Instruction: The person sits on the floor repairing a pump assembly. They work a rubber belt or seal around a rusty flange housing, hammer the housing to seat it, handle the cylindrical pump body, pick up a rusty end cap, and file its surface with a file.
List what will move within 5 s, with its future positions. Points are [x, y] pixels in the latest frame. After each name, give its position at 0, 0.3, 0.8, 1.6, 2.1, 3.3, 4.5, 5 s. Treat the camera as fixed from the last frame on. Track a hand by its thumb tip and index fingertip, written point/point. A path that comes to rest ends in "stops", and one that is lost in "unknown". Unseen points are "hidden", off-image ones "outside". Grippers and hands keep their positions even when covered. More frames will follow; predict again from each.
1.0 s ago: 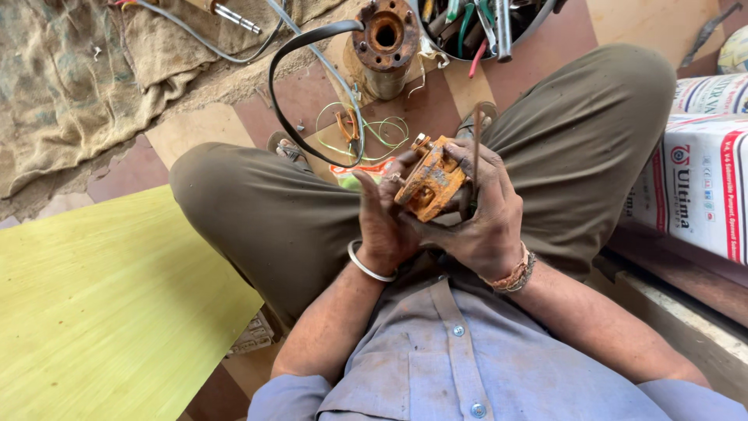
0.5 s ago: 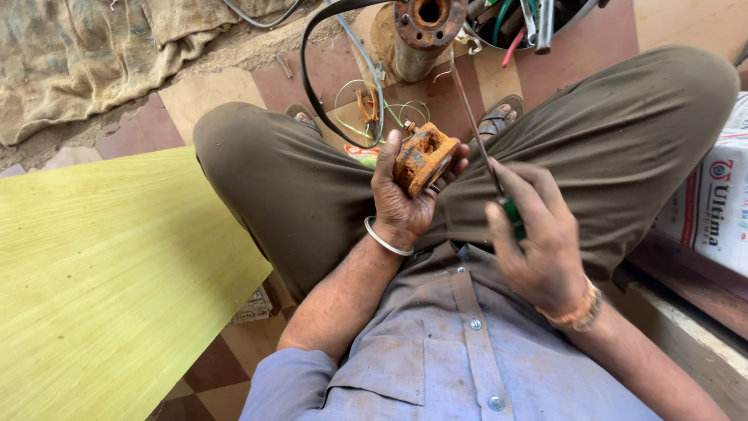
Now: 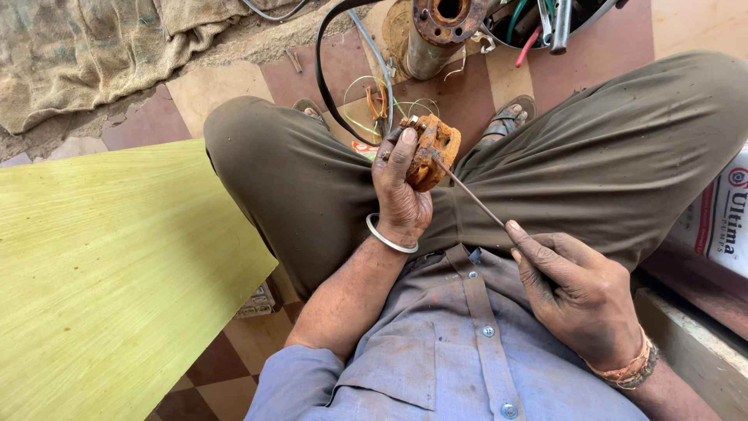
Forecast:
rusty round end cap with bolts: [428, 152] [419, 152] [409, 155] [420, 153] [415, 154] [404, 163] [423, 168] [424, 143]
thin metal file with green handle: [496, 219] [502, 222] [475, 215] [481, 223] [472, 220] [466, 237] hidden [474, 205]
left hand: [405, 136]/[412, 122] [389, 133]/[417, 125] [367, 137]/[424, 124] [389, 139]/[427, 134] [384, 138]/[418, 128] [367, 156]/[409, 117] [452, 232]/[390, 101] [412, 149]/[422, 110]
right hand: [519, 256]/[513, 226] [523, 259]/[519, 224] [503, 251]/[496, 224] [509, 242]/[491, 240] [494, 235]/[479, 214] [482, 247]/[466, 231] [511, 211]/[497, 198] [495, 236]/[476, 231]

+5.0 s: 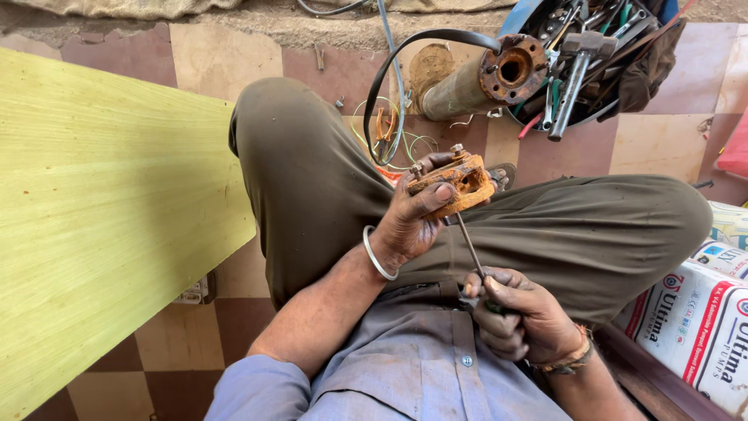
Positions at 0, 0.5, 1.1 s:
rusty round end cap with bolts: [453, 185] [455, 193] [450, 152]
thin metal file with green handle: [473, 253] [469, 266] [500, 206]
left hand: [447, 188]/[455, 155] [438, 214]/[461, 160] [468, 169]/[438, 128]
right hand: [485, 286]/[468, 277] [485, 280]/[462, 288] [497, 262]/[489, 261]

